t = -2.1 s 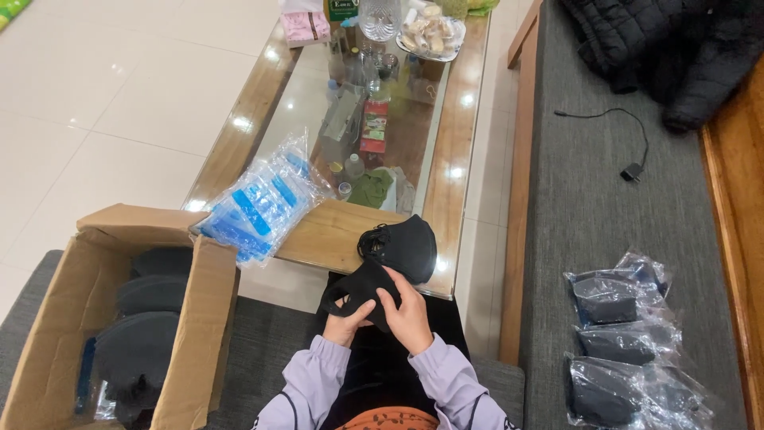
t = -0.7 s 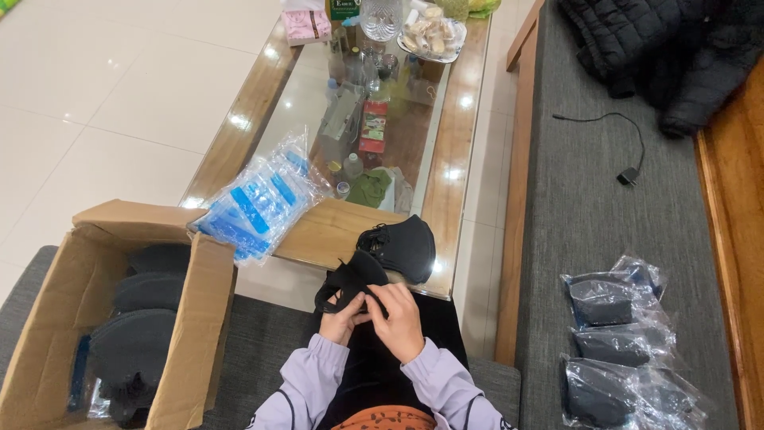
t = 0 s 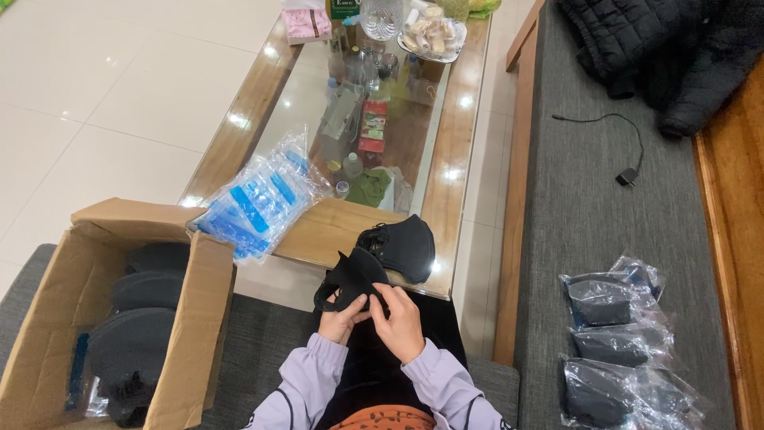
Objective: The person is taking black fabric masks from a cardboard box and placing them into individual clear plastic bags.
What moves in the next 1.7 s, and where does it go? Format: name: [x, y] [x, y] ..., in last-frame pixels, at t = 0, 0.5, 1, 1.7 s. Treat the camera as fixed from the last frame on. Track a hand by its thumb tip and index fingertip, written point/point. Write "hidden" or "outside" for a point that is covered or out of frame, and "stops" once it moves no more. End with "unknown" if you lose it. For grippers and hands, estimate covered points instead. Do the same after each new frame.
bunch of black fabric masks: [355, 279] [354, 280] [339, 280] [349, 283]
left hand: [363, 297]/[360, 280] [365, 299]/[359, 281] [351, 294]/[343, 286] [361, 296]/[351, 280]
right hand: [373, 298]/[373, 284] [381, 292]/[378, 284] [415, 262]/[416, 260] [422, 264]/[436, 251]

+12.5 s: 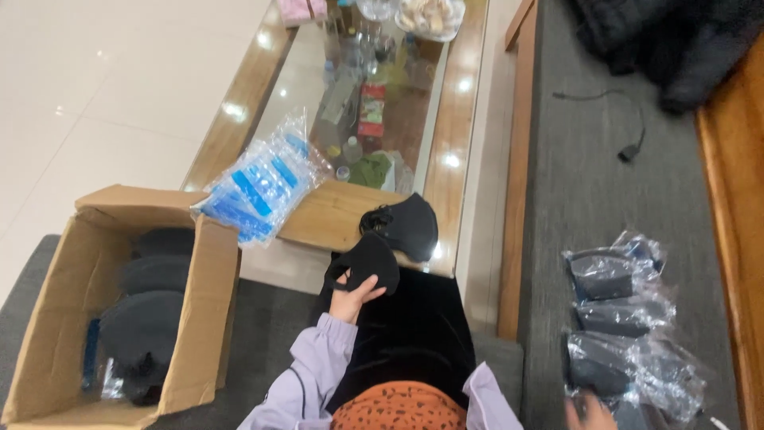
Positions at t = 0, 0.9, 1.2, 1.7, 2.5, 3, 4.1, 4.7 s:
bunch of black fabric masks: [366, 264] [361, 258] [362, 256] [363, 256] [353, 256] [353, 254] [356, 253] [362, 257]
left hand: [379, 274]/[370, 264] [377, 271]/[367, 267] [376, 269]/[369, 264] [379, 276]/[370, 259] [369, 269]/[357, 256] [368, 269]/[356, 256] [368, 267]/[358, 254] [370, 263]/[364, 259]
right hand: [552, 380]/[562, 371] [386, 275]/[384, 262] [382, 279]/[378, 271] [389, 272]/[386, 263] [425, 234]/[432, 221] [425, 232]/[433, 215] [429, 232]/[437, 216] [420, 239]/[419, 222]

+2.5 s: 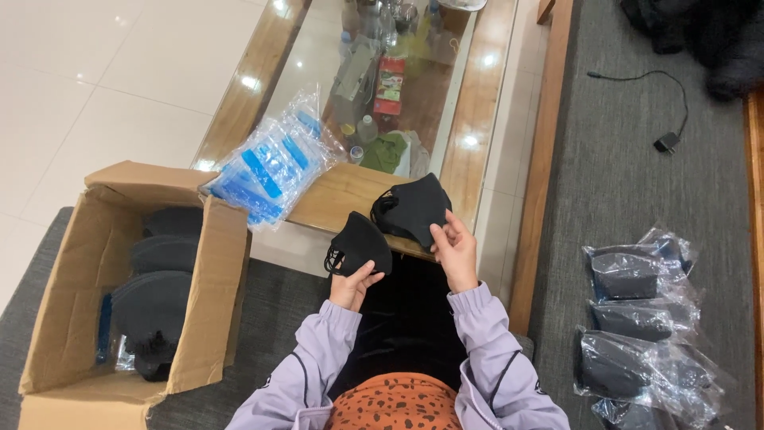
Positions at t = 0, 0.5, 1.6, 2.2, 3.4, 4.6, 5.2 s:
left hand: [375, 262]/[363, 248] [375, 262]/[363, 247] [374, 260]/[364, 246] [376, 257]/[370, 252] [384, 264]/[379, 258] [380, 260]/[372, 250] [375, 259]/[368, 251]
right hand: [435, 228]/[443, 213] [435, 225]/[444, 207] [440, 226]/[449, 209] [430, 234]/[429, 216] [394, 256]/[393, 241] [384, 267]/[379, 260] [398, 246]/[397, 242]

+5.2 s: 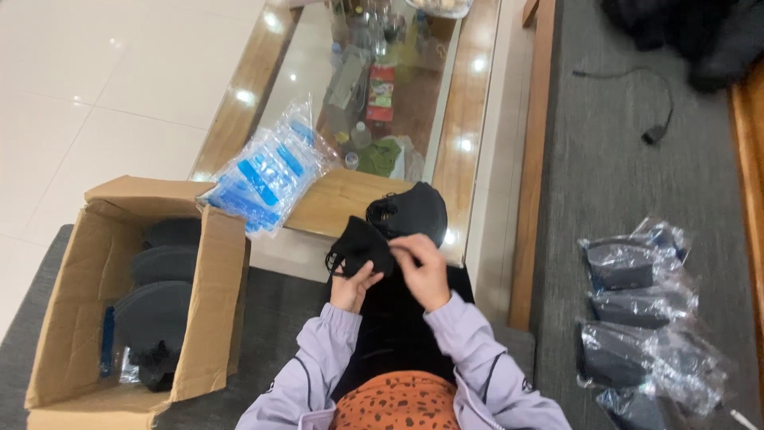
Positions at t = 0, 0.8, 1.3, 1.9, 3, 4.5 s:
right hand: [394, 246]/[393, 241] [431, 226]/[440, 207] [431, 227]/[434, 212] [398, 256]/[392, 247] [383, 269]/[378, 256] [403, 247]/[399, 238]

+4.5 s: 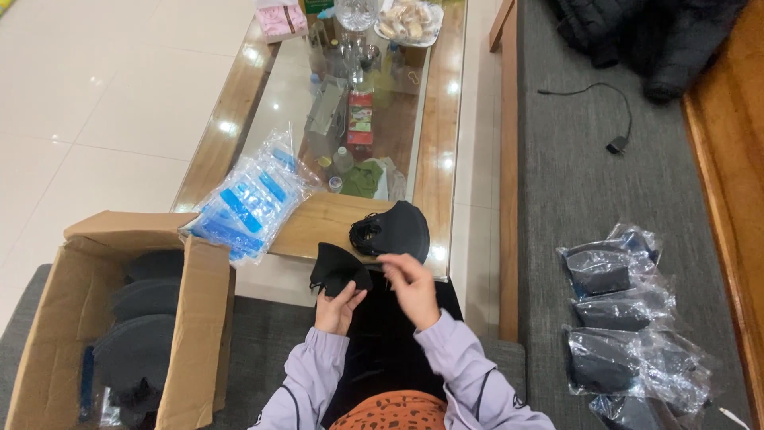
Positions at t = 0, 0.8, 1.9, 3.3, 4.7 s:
right hand: [387, 265]/[382, 256] [420, 251]/[426, 241] [415, 256]/[421, 237] [374, 286]/[367, 278] [380, 280]/[376, 275]

